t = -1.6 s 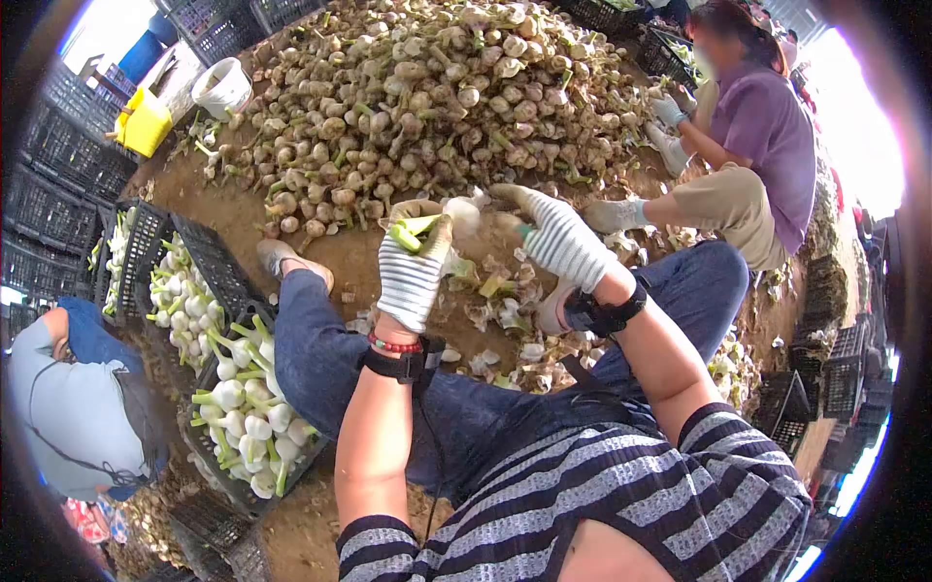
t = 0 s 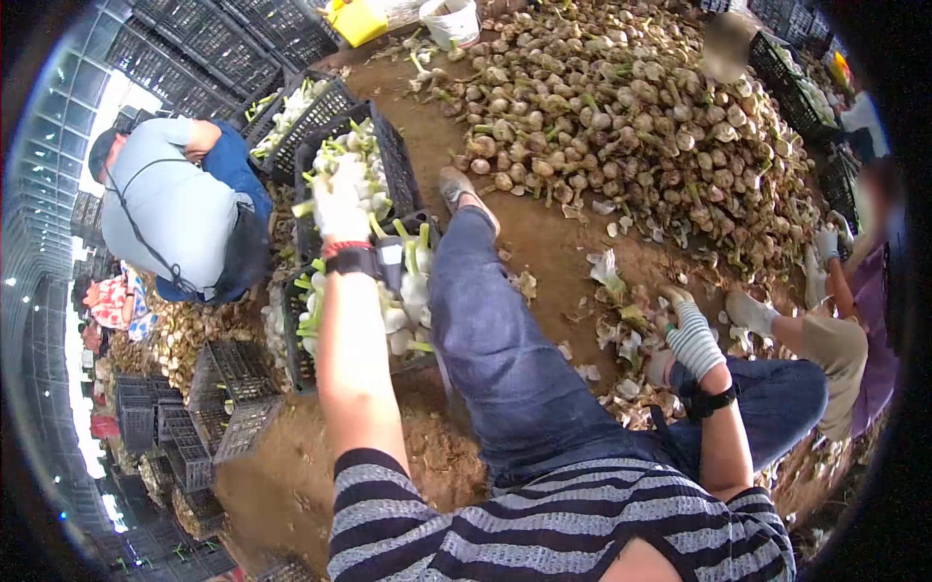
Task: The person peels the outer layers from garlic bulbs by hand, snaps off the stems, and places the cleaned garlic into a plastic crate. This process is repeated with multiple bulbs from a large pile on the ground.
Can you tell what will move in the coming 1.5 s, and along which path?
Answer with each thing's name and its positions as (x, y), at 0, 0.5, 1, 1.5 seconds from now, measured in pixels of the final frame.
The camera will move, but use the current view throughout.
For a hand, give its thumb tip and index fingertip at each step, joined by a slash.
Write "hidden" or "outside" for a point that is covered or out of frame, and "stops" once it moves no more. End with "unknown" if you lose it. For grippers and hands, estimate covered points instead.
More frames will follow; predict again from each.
left hand: (336, 166)/(348, 168) (654, 220)/(666, 195) (618, 170)/(616, 159) (637, 183)/(641, 178)
right hand: (664, 318)/(665, 287) (632, 281)/(639, 271) (683, 213)/(682, 210) (741, 123)/(739, 108)

